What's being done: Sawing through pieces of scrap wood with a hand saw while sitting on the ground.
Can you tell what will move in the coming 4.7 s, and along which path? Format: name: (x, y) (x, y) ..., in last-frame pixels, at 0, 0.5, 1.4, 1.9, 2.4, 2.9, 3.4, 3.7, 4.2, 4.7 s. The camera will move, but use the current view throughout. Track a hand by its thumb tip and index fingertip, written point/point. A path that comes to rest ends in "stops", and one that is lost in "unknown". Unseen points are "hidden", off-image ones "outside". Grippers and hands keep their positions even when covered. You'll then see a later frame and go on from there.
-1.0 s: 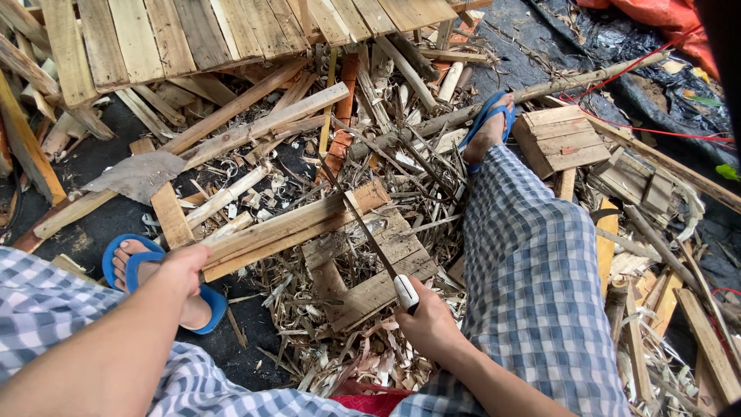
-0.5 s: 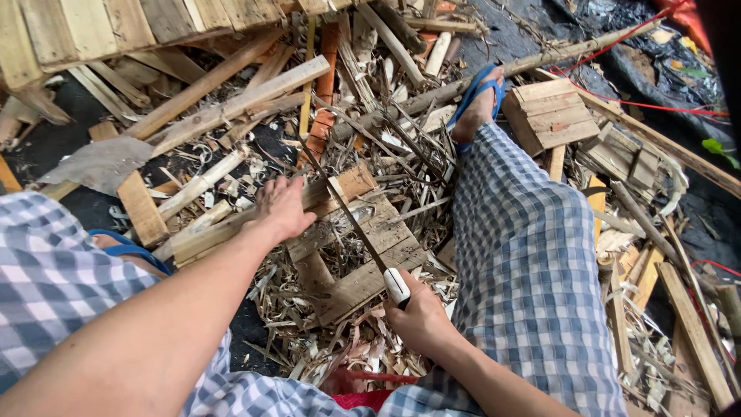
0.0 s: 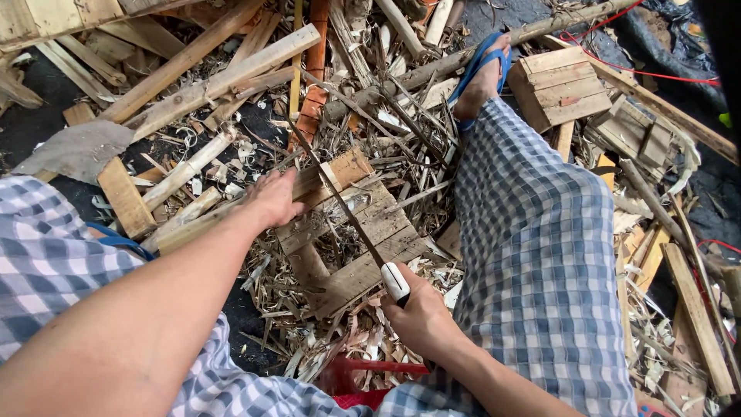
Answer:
hand saw with white and black handle: (358, 226) (357, 226) (360, 226) (360, 223) (359, 226) (359, 224) (360, 226) (358, 225) (376, 202) (380, 204)
shorter pale wooden batten: (245, 210) (245, 210) (245, 211) (245, 209) (244, 211) (244, 210) (246, 209) (243, 208) (270, 189) (269, 204)
left hand: (296, 209)/(291, 170) (301, 207)/(291, 170) (304, 210)/(288, 173) (301, 210)/(288, 171) (301, 213)/(288, 171) (303, 212)/(288, 170) (301, 211)/(288, 171) (301, 210)/(285, 174) (326, 203)/(280, 153) (309, 216)/(283, 170)
right hand: (387, 305)/(380, 284) (386, 302)/(382, 285) (390, 300)/(380, 265) (392, 292)/(386, 278) (391, 298)/(380, 266) (390, 298)/(379, 264) (391, 299)/(381, 260) (387, 301)/(381, 254) (399, 297)/(403, 239) (405, 312)/(403, 251)

